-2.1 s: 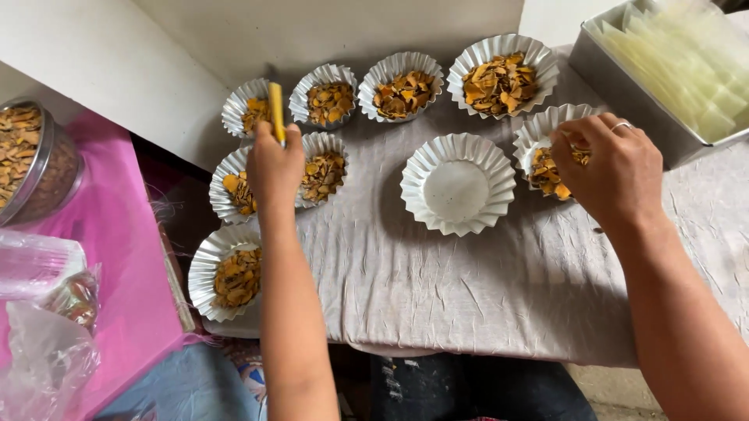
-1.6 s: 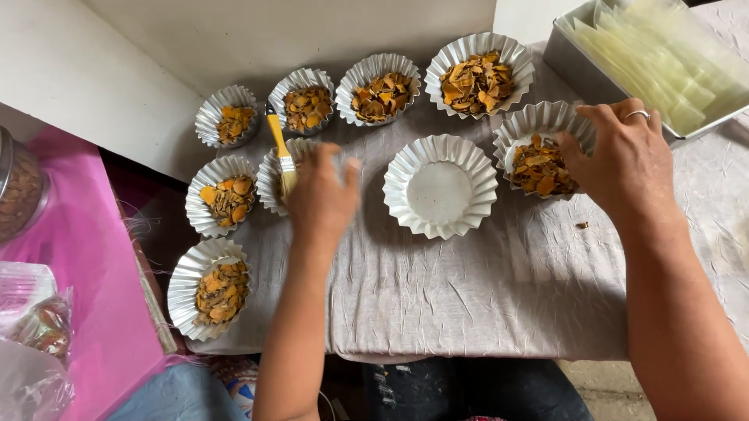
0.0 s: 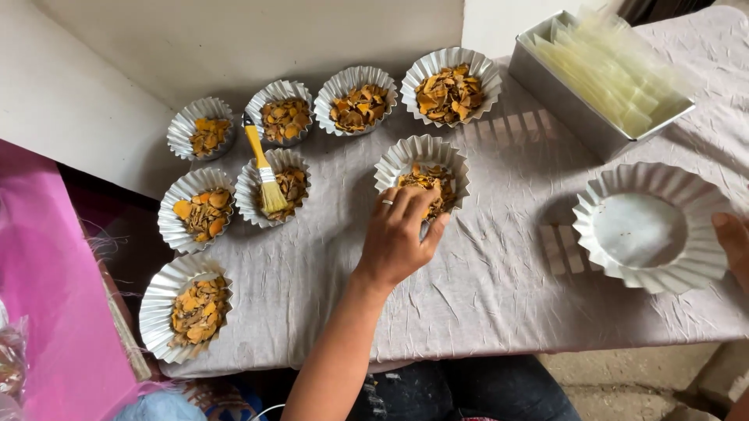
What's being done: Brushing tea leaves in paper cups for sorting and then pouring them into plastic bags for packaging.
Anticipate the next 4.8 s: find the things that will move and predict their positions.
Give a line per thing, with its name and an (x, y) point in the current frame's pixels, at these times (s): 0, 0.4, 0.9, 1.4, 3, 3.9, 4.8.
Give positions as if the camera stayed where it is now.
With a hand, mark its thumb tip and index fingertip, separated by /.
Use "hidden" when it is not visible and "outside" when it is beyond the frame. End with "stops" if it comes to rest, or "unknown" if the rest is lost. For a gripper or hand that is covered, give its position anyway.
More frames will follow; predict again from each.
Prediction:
large empty fluted metal cup: (653, 227) (632, 226) stops
fluted metal cup: (421, 179) (421, 178) (397, 177) stops
clear plastic zip bag: hidden hidden hidden hidden (509, 187) (481, 167) (457, 189)
bunch of dried orange tea pieces: (426, 187) (425, 183) (383, 188) stops
left hand: (448, 218)/(436, 194) (448, 220)/(439, 204) (446, 220)/(440, 207) (448, 222)/(439, 206) (484, 240)/(450, 191) (398, 223)/(409, 196) (431, 230)/(433, 195)
right hand: (715, 205)/(662, 207) (679, 75)/(697, 48) (693, 58)/(701, 68) (721, 58)/(707, 41) (582, 147)/(562, 169) (433, 226)/(461, 132) (435, 242)/(448, 139)

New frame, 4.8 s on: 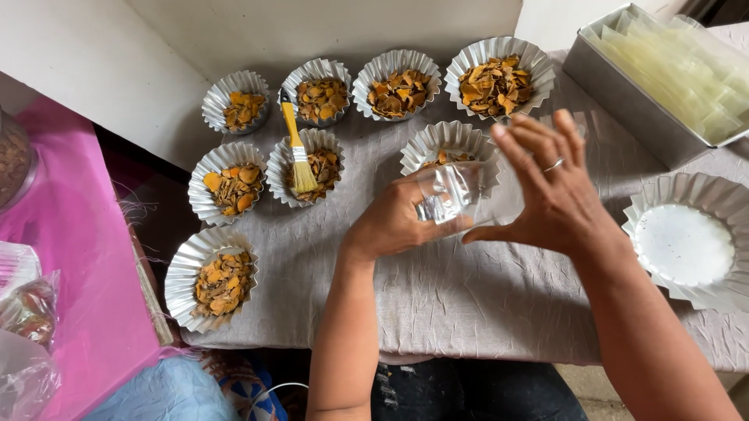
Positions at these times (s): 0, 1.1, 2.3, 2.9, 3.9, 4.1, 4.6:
fluted metal cup: (448, 164) (446, 165) (442, 186) stops
clear plastic zip bag: (497, 187) (530, 153) (513, 164) (517, 163) (514, 167) (513, 167) (548, 154)
bunch of dried orange tea pieces: (449, 166) (451, 178) (454, 193) (436, 181) (479, 177) (484, 179) (549, 160)
left hand: (467, 227)/(471, 191) (453, 213)/(450, 193) (441, 202)/(441, 183) (432, 180)/(433, 156) (464, 166)/(485, 140) (445, 162)/(476, 140) (441, 165)/(450, 148)
right hand: (466, 239)/(495, 133) (488, 195)/(514, 119) (470, 199)/(484, 128) (471, 200)/(489, 125) (468, 199)/(489, 120) (470, 197)/(492, 122) (515, 190)/(561, 102)

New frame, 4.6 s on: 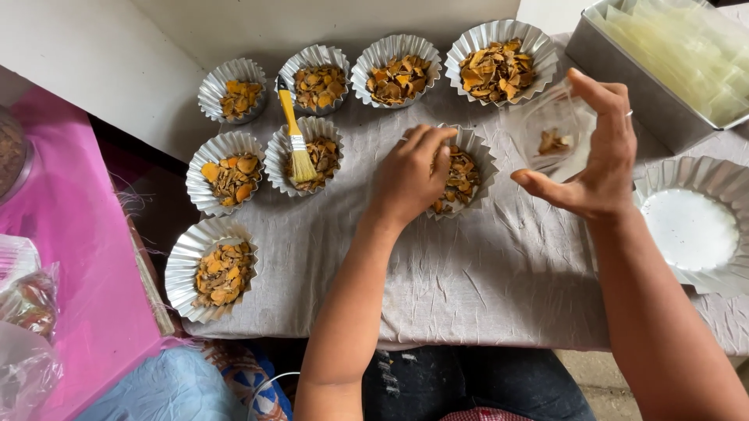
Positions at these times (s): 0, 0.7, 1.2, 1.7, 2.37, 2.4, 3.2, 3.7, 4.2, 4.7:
fluted metal cup: (451, 171) (451, 171) (451, 171) (451, 171) (451, 171) (451, 171) (451, 171) (444, 157) (450, 163) (442, 155)
clear plastic zip bag: (552, 137) (524, 148) (528, 151) (513, 157) (515, 149) (514, 149) (515, 129) (516, 130) (522, 130) (511, 139)
bunch of dried orange tea pieces: (554, 143) (526, 162) (523, 166) (505, 172) (490, 154) (490, 153) (515, 131) (514, 135) (522, 133) (499, 142)
left hand: (443, 151)/(452, 134) (455, 191)/(454, 171) (455, 161)/(455, 140) (462, 156)/(453, 141) (463, 143)/(471, 130) (468, 148)/(473, 139) (434, 151)/(442, 134) (415, 210)/(439, 211) (446, 214)/(443, 208) (438, 192)/(453, 175)
right hand: (519, 174)/(567, 83) (482, 193)/(494, 112) (483, 198)/(493, 113) (467, 205)/(475, 120) (469, 186)/(495, 99) (469, 186)/(495, 101) (486, 170)/(532, 93) (486, 173)/(529, 95) (491, 171)/(538, 90) (482, 185)/(509, 98)

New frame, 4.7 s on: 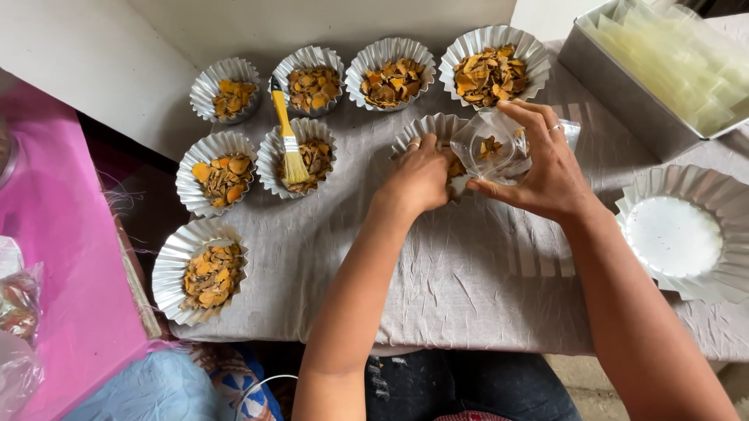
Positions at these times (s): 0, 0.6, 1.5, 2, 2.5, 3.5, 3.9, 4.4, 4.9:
fluted metal cup: (438, 159) (438, 159) (438, 159) (438, 159) (438, 159) (438, 159) (438, 159) (427, 145) (435, 162)
clear plastic zip bag: (503, 145) (506, 143) (495, 152) (492, 151) (493, 151) (510, 136) stops
bunch of dried orange tea pieces: (491, 147) (493, 147) (492, 168) (477, 161) (480, 160) (508, 142) (500, 143) (506, 134) (505, 137)
left hand: (430, 195)/(446, 179) (434, 176)/(437, 174) (460, 147)/(457, 126) (460, 131)/(461, 117) (461, 128)/(480, 107) (457, 175)/(460, 166) (451, 184)/(450, 179) (435, 193)/(438, 190) (398, 174)/(424, 146)
right hand: (474, 190)/(501, 105) (473, 186)/(499, 103) (456, 190)/(484, 115) (452, 190)/(481, 112) (453, 188)/(481, 111) (477, 186)/(526, 88) (471, 186)/(516, 94) (476, 179)/(524, 89) (484, 177)/(521, 94)

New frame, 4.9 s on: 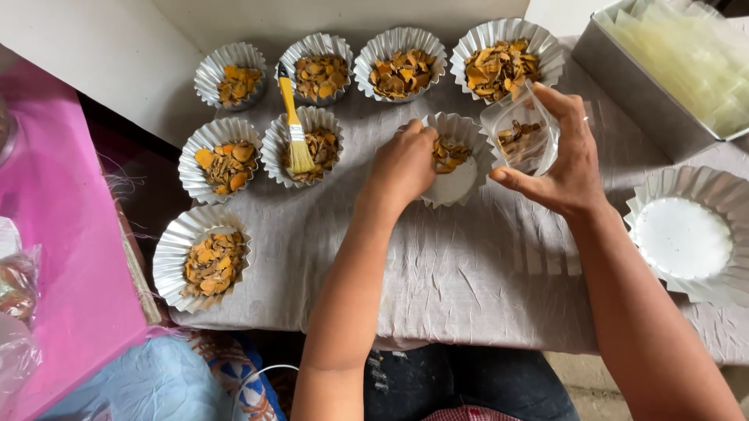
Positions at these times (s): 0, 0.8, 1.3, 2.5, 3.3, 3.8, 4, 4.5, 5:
clear plastic zip bag: (521, 132) (518, 136) (515, 139) (504, 148) (515, 133) (511, 135) stops
bunch of dried orange tea pieces: (518, 136) (515, 140) (512, 143) (495, 155) (509, 138) (507, 141) stops
left hand: (407, 170)/(433, 142) (444, 179)/(451, 142) (427, 172)/(444, 164) (465, 137)/(495, 126) (451, 167)/(454, 163) (427, 195)/(450, 149) (418, 165)/(447, 137) (454, 168)/(451, 152) (446, 169)/(446, 167)
right hand: (495, 176)/(537, 92) (491, 179)/(532, 94) (489, 182)/(528, 96) (469, 187)/(505, 105) (488, 168)/(532, 94) (486, 172)/(523, 98) (486, 172)/(524, 97) (478, 176)/(523, 97) (478, 175)/(522, 97)

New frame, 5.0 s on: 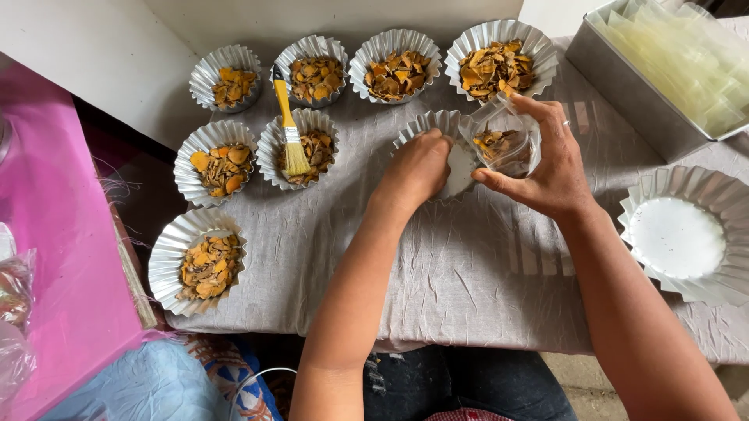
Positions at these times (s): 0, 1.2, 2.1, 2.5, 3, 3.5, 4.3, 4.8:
left hand: (440, 170)/(441, 168) (426, 185)/(436, 171) (418, 181)/(427, 177) (430, 181)/(439, 173) (420, 170)/(431, 167) (438, 172)/(441, 169) (467, 127)/(473, 118) (474, 126)/(477, 112)
right hand: (472, 176)/(515, 98) (469, 178)/(511, 100) (470, 179)/(509, 102) (471, 177)/(511, 100) (471, 178)/(510, 102) (470, 180)/(508, 102) (463, 184)/(497, 108) (464, 181)/(504, 103)

